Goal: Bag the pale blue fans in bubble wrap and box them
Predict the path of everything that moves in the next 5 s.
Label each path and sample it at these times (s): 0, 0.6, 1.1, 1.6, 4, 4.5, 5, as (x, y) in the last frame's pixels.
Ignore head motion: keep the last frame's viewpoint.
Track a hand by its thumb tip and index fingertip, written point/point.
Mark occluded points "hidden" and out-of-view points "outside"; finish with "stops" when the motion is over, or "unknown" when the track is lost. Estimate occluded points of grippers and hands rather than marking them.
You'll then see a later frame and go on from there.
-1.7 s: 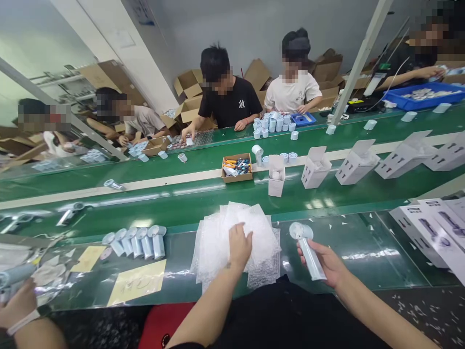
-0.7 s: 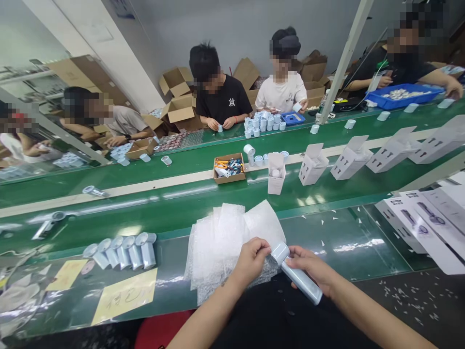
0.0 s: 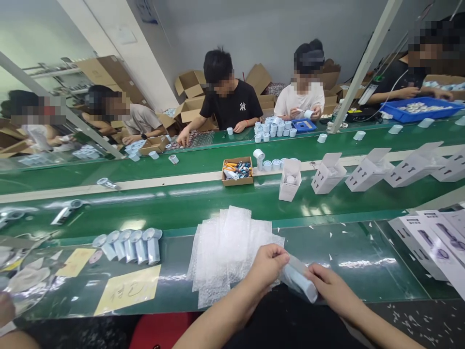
pale blue handheld fan: (296, 279) (309, 256) (315, 243) stops
pale blue handheld fan: (153, 245) (136, 242) (206, 231) (314, 270) hidden hidden hidden
bubble wrap bag: (292, 272) (306, 252) (314, 240) stops
bubble wrap bag: hidden (253, 261) (253, 261) (262, 264) hidden hidden (288, 262)
left hand: (291, 260)/(287, 264) (172, 236)/(169, 241) (208, 238)/(213, 250) (262, 291)/(262, 297) (242, 248)/(241, 241) unknown

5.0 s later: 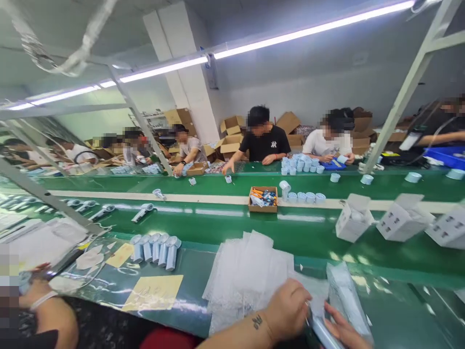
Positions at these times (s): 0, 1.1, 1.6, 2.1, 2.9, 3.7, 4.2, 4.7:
pale blue handheld fan: hidden (337, 325) (333, 314) (329, 312) (342, 323) (340, 313) (331, 293) (324, 279)
bubble wrap bag: (311, 294) (323, 285) (318, 285) (319, 275) (332, 281) (339, 306) (329, 289) (321, 277)
left hand: (300, 301)/(309, 297) (302, 305)/(305, 305) (306, 284)/(304, 285) (314, 284)/(308, 271) (320, 299)/(316, 288) (326, 295)/(328, 301) (258, 267)/(261, 269) unknown

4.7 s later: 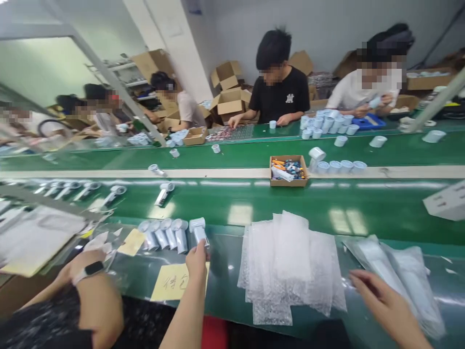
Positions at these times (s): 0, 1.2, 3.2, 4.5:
pale blue handheld fan: hidden (391, 337) (399, 275) (399, 275)
pale blue handheld fan: (180, 236) (180, 236) hidden outside
bubble wrap bag: (325, 271) (331, 257) (398, 274) (398, 274)
bubble wrap bag: hidden hidden (324, 266) (362, 270)
right hand: (351, 280)/(350, 272) (377, 316)/(361, 297) (334, 255)/(328, 255) (436, 348)/(399, 305)

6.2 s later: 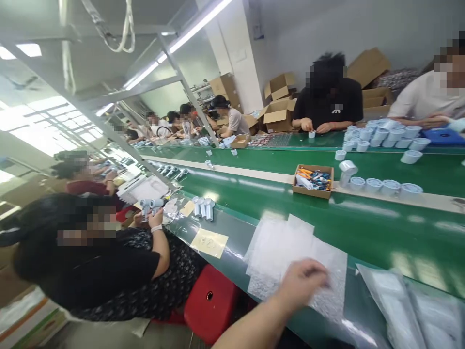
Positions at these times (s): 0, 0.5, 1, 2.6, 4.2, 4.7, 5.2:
pale blue handheld fan: (210, 209) (239, 220) (272, 233) outside (372, 297) stops
pale blue handheld fan: (203, 207) (203, 207) (203, 207) (203, 207) (336, 278) outside outside
bubble wrap bag: (328, 279) (328, 279) (328, 279) outside (372, 297) stops
bubble wrap bag: hidden hidden hidden (352, 285) (305, 257) (331, 277) (359, 286)

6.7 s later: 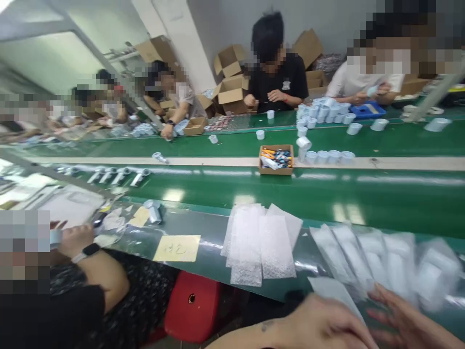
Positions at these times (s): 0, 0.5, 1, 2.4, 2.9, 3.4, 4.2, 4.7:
pale blue handheld fan: (341, 302) hidden hidden (319, 246) stops
pale blue handheld fan: (153, 211) (153, 211) (185, 199) outside outside outside outside outside
bubble wrap bag: (336, 299) hidden hidden (319, 246) stops
bubble wrap bag: (277, 246) (277, 246) (277, 246) (314, 293) (329, 280) (343, 267) (399, 289) (420, 322)
left hand: (370, 339)/outside (168, 207)/(172, 210) (182, 206)/(184, 207) unknown

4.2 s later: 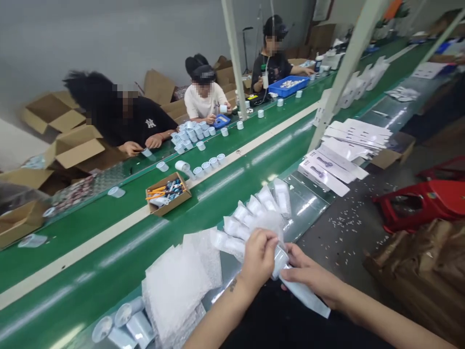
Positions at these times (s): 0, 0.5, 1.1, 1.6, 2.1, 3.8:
pale blue handheld fan: (298, 284) (316, 280) (325, 293) (335, 219) hidden (373, 113)
bubble wrap bag: (270, 231) (298, 236) (311, 248) (328, 225) hidden (358, 126)
white printed fan box: (334, 163) (334, 163) (334, 163) (334, 163) (338, 158) (344, 149)
left hand: (273, 245)/(278, 249) (275, 243)/(279, 247) (310, 275)/(312, 281) (321, 244)/(327, 208) unknown
right hand: (284, 270)/(281, 250) (307, 259)/(309, 252) (324, 270)/(328, 279) (336, 215)/(334, 220) (347, 155)/(347, 158) (364, 144)/(368, 122)

